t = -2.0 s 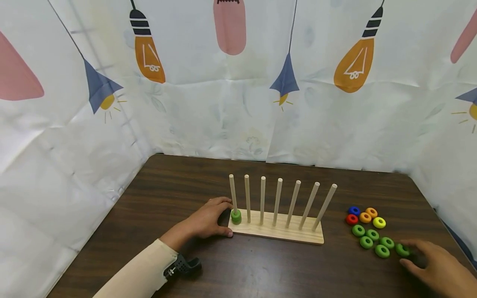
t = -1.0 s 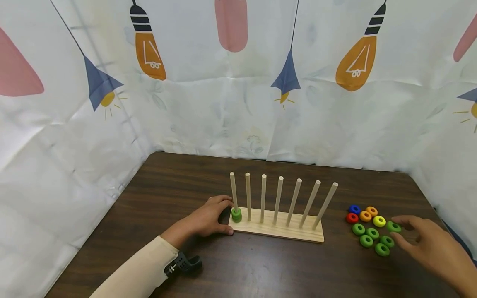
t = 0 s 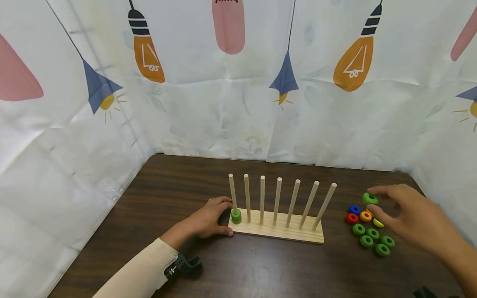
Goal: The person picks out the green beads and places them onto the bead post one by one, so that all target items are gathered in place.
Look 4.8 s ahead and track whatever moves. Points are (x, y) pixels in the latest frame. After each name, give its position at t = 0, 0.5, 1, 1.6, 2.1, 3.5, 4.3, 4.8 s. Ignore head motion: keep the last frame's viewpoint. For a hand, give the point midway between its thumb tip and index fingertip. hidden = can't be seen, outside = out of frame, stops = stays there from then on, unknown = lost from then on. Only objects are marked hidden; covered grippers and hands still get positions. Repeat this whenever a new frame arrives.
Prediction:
green wooden bead: (370, 199) (363, 189) (353, 183) (343, 180) (333, 181) (305, 179) (291, 178) (283, 177)
right hand: (365, 204) (357, 195) (346, 190) (336, 185) (325, 185) (298, 184) (284, 183) (276, 183)

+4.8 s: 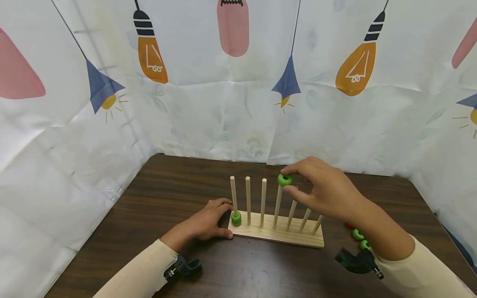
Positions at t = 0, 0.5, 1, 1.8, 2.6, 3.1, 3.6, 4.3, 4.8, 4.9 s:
green wooden bead: (285, 180) (278, 178) (269, 177) (255, 175) (241, 174) (233, 174) (236, 212) stops
right hand: (278, 186) (271, 183) (261, 181) (246, 180) (232, 178) (224, 178) (229, 178) (288, 178) (330, 186) (336, 189)

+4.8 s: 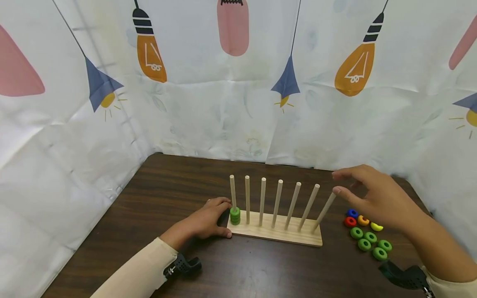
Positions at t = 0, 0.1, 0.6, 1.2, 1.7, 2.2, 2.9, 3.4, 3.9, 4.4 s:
green wooden bead: (385, 245) (385, 245) (385, 245) (385, 245) (385, 245) (385, 245) (385, 244) (388, 241) (387, 222) (384, 208)
right hand: (329, 186) (334, 189) (359, 208) (371, 231) (374, 247) (376, 255) (382, 257) (384, 246) (381, 228) (377, 215)

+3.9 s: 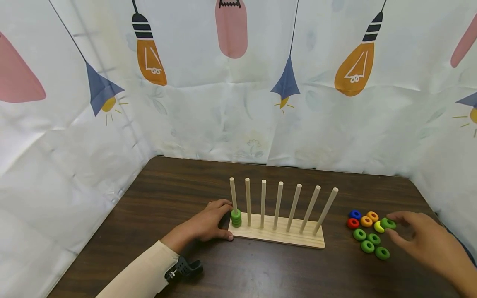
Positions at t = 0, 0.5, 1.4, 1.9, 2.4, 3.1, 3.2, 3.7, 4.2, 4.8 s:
green wooden bead: (388, 223) (385, 209) (371, 194) (362, 188) (354, 185) (340, 187) (340, 186) (330, 185) (321, 185) (311, 183)
right hand: (384, 230) (379, 216) (365, 201) (356, 195) (348, 192) (335, 191) (334, 191) (322, 188) (315, 188) (305, 187)

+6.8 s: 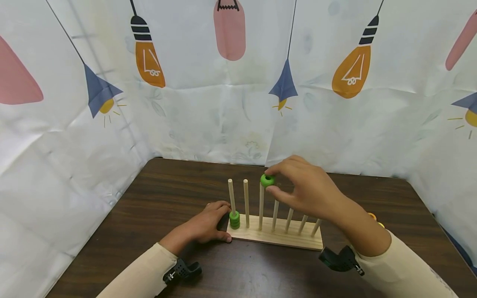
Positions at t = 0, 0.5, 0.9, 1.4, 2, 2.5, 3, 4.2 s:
green wooden bead: (268, 180) (258, 180) (251, 179) (240, 178) (231, 178) (234, 211) stops
right hand: (260, 185) (250, 185) (243, 184) (232, 182) (223, 182) (233, 182) (288, 174) (367, 204)

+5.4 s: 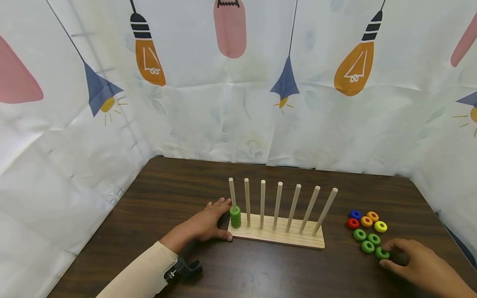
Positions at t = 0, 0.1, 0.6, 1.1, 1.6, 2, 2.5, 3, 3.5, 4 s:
green wooden bead: (382, 252) (383, 253) (385, 243) (380, 224) (370, 209) (364, 202) (359, 195) (352, 189) (347, 186) (338, 186)
right hand: (377, 261) (377, 261) (381, 249) (375, 228) (364, 215) (359, 208) (353, 202) (347, 195) (340, 190) (332, 190)

